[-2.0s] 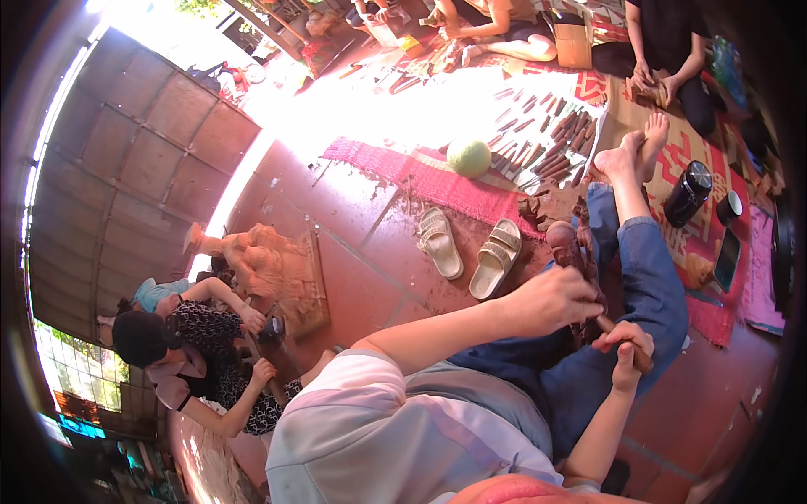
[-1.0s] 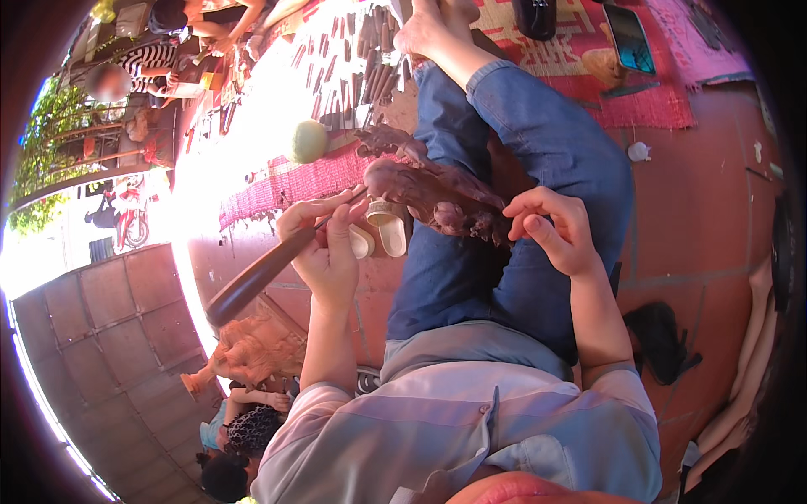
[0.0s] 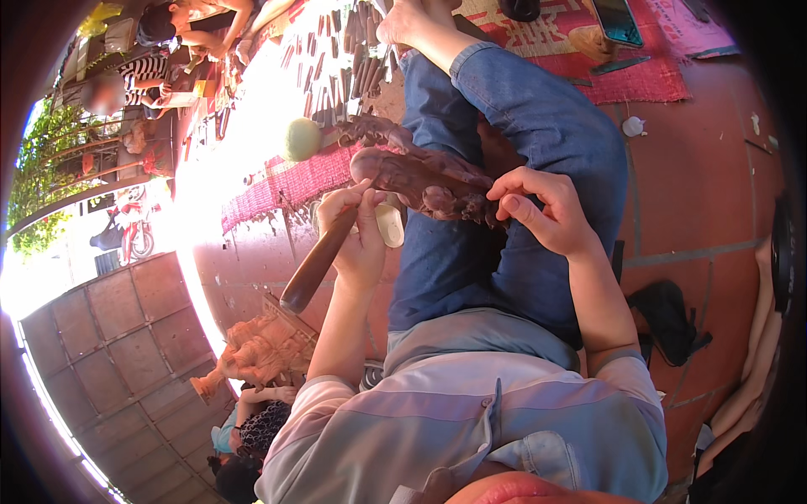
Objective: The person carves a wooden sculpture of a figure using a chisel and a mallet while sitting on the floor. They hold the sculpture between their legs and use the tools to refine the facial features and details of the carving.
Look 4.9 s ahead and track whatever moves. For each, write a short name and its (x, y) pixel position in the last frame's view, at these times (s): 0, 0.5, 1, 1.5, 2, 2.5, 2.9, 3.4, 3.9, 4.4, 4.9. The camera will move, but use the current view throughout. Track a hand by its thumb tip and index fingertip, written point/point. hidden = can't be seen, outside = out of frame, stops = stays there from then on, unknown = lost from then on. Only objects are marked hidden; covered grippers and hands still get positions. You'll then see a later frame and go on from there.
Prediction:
wooden-handled carving chisel: (323, 256) (361, 286) (513, 231) (554, 196) (509, 208) (476, 245) (485, 268) (460, 283) (465, 244) (463, 242) (459, 240)
dark carved wooden figure: (422, 176) (421, 176) (414, 178) (414, 178) (414, 178) (414, 178) (414, 178) (414, 178) (407, 171) (408, 168) (412, 166)
left hand: (368, 197)/(353, 193) (418, 229)/(411, 229) (483, 274)/(482, 261) (444, 231)/(433, 191) (461, 260)/(458, 235) (402, 232)/(406, 240) (400, 232)/(409, 238) (383, 217)/(393, 221) (401, 206)/(375, 150) (405, 194)/(384, 147) (409, 190)/(392, 150)
right hand: (504, 200)/(497, 197) (500, 198)/(494, 197) (503, 254)/(487, 234) (547, 198)/(538, 187) (498, 212)/(489, 200) (491, 278)/(483, 244) (480, 286)/(469, 280) (452, 292)/(443, 289) (444, 267)/(441, 245) (441, 260)/(450, 247) (436, 259)/(447, 244)

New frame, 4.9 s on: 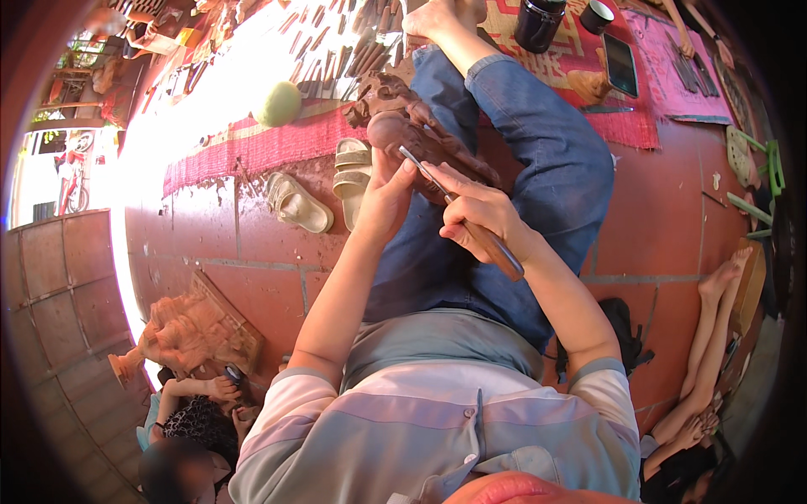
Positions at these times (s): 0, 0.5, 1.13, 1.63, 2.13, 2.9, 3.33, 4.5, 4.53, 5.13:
wooden-handled carving chisel: (469, 218) (482, 213) (469, 218) (482, 211) (478, 212) (487, 209) (498, 217) (477, 216) (478, 216) (481, 202)
dark wooden mallet: hidden hidden hidden hidden hidden hidden hidden (635, 239) (639, 241) (571, 257)
left hand: (416, 164)/(400, 124) (416, 178)/(406, 133) (414, 168)/(409, 134) (402, 155)/(406, 130) (414, 155)/(407, 131) (526, 291)/(557, 248) (542, 292)/(561, 264) (517, 277)/(530, 249) (517, 277)/(530, 249) (516, 260)/(536, 233)
right hand: (441, 234)/(455, 220) (454, 231)/(466, 216) (440, 228)/(453, 218) (451, 226)/(464, 211) (443, 223)/(454, 208) (451, 205)/(448, 184) (602, 249)/(606, 251) (593, 267)/(606, 261) (597, 263)/(611, 258) (591, 229)/(601, 229)

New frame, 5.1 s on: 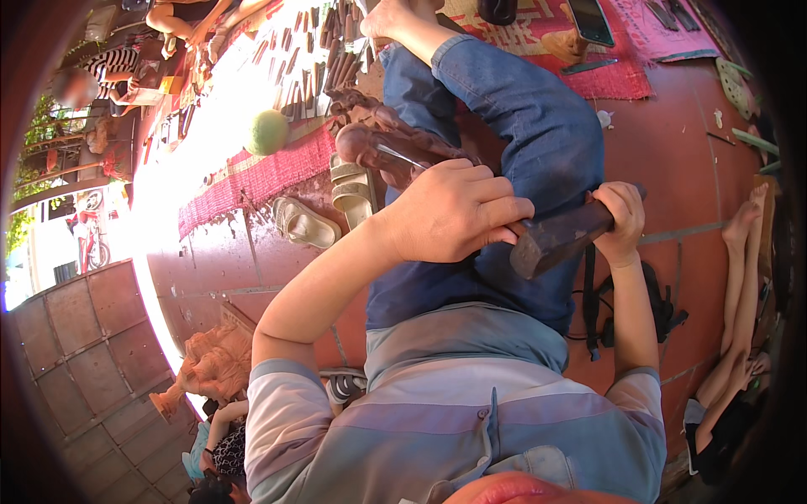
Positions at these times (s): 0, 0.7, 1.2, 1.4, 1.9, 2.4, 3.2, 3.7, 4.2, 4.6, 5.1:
wooden-handled carving chisel: (460, 193) (461, 196) (461, 187) (459, 187) (462, 200) (457, 192) (459, 197) (460, 178) (285, 152) (307, 166) (320, 122)
dark wooden mallet: (575, 229) (591, 237) (582, 225) (577, 222) (582, 238) (578, 226) (585, 239) (568, 215) (558, 149) (566, 145) (562, 143)
left hand: (508, 245)/(524, 213) (512, 248)/(527, 223) (513, 234)/(526, 207) (515, 234)/(527, 207) (512, 255)/(530, 231) (507, 241)/(524, 215) (510, 250)/(524, 224) (523, 225)/(527, 189) (141, 210)/(189, 98) (171, 231)/(291, 149) (231, 89)/(332, 114)
right hand: (591, 196)/(601, 194) (592, 205)/(607, 201) (602, 192)/(611, 189) (597, 194)/(606, 189) (594, 203)/(604, 199) (596, 198)/(606, 190) (594, 205)/(603, 200) (589, 205)/(596, 194) (565, 208)/(575, 175) stops

